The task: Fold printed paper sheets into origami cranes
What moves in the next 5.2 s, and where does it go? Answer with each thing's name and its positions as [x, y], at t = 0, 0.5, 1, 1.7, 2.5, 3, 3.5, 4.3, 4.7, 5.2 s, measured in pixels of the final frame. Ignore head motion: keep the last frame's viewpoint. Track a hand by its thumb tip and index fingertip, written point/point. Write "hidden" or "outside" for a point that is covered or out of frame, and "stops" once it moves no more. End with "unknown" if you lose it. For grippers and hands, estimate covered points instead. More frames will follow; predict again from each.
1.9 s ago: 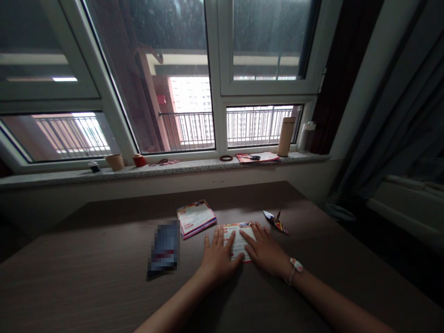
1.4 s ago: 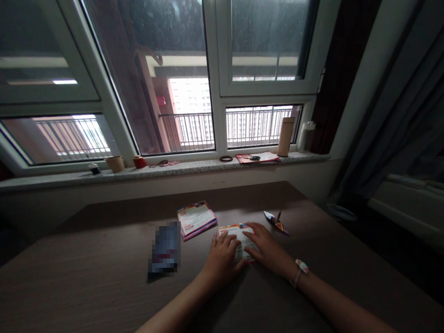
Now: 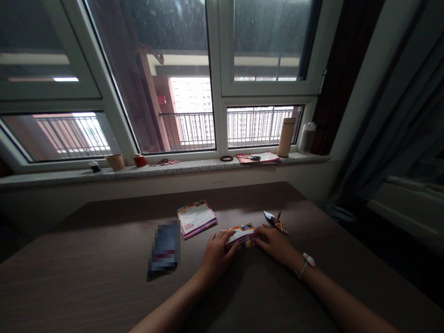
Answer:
printed paper sheet: [240, 236] [242, 238] [240, 238] [241, 239] [244, 236] [244, 236] [247, 242] stops
left hand: [236, 244]/[237, 233] [232, 245]/[238, 238] [234, 245]/[239, 239] [238, 245]/[240, 238] [240, 246]/[242, 238] [241, 246]/[241, 239] [244, 253]/[247, 251] [237, 250]/[241, 243] stops
right hand: [254, 239]/[252, 241] [258, 235]/[248, 231] [250, 243]/[246, 235] [248, 244]/[244, 241] [253, 238]/[245, 233] [252, 241]/[246, 239] [252, 241]/[247, 233] stops

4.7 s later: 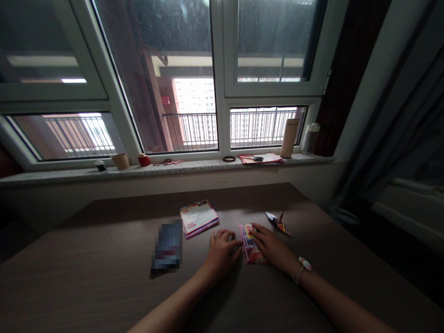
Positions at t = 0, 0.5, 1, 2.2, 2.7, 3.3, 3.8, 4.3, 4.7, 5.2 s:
left hand: [240, 249]/[244, 243] [239, 249]/[244, 243] [239, 248]/[243, 242] [240, 249]/[244, 242] [239, 249]/[242, 242] [238, 250]/[241, 240] [238, 250]/[241, 240] [237, 249]/[239, 238] [237, 247]/[237, 237] [236, 245]/[236, 236]

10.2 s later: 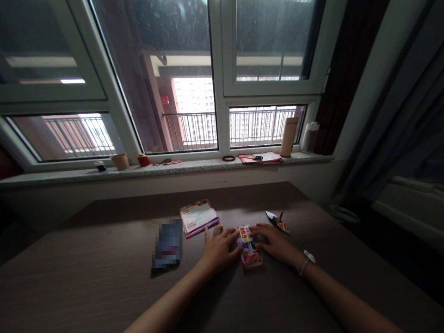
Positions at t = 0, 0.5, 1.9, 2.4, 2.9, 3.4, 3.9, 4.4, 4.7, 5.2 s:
right hand: [257, 245]/[249, 235] [253, 243]/[247, 236] [259, 264]/[248, 233] [255, 243]/[251, 239] [253, 236]/[249, 228] [252, 234]/[248, 224] [252, 235]/[249, 231] [255, 252]/[249, 230] [260, 261]/[250, 229] [263, 268]/[250, 230]

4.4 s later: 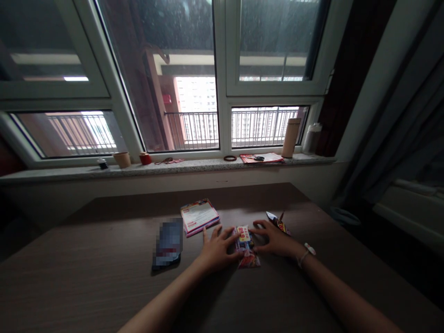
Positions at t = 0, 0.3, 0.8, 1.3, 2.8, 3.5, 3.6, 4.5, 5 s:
right hand: [255, 252]/[249, 231] [259, 261]/[249, 230] [262, 269]/[250, 230] [254, 244]/[251, 239] [254, 232]/[248, 225] [252, 239]/[249, 230] [252, 241]/[249, 231] [261, 269]/[250, 230] [255, 243]/[254, 242]

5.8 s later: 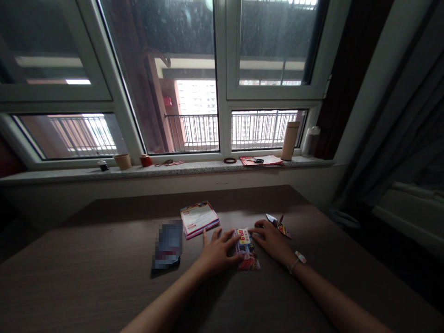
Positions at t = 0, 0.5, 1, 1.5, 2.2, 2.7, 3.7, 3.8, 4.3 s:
right hand: [254, 235]/[249, 231] [253, 235]/[248, 228] [252, 238]/[248, 232] [256, 258]/[249, 232] [262, 274]/[250, 233] [255, 246]/[253, 245] [254, 236]/[249, 228] stops

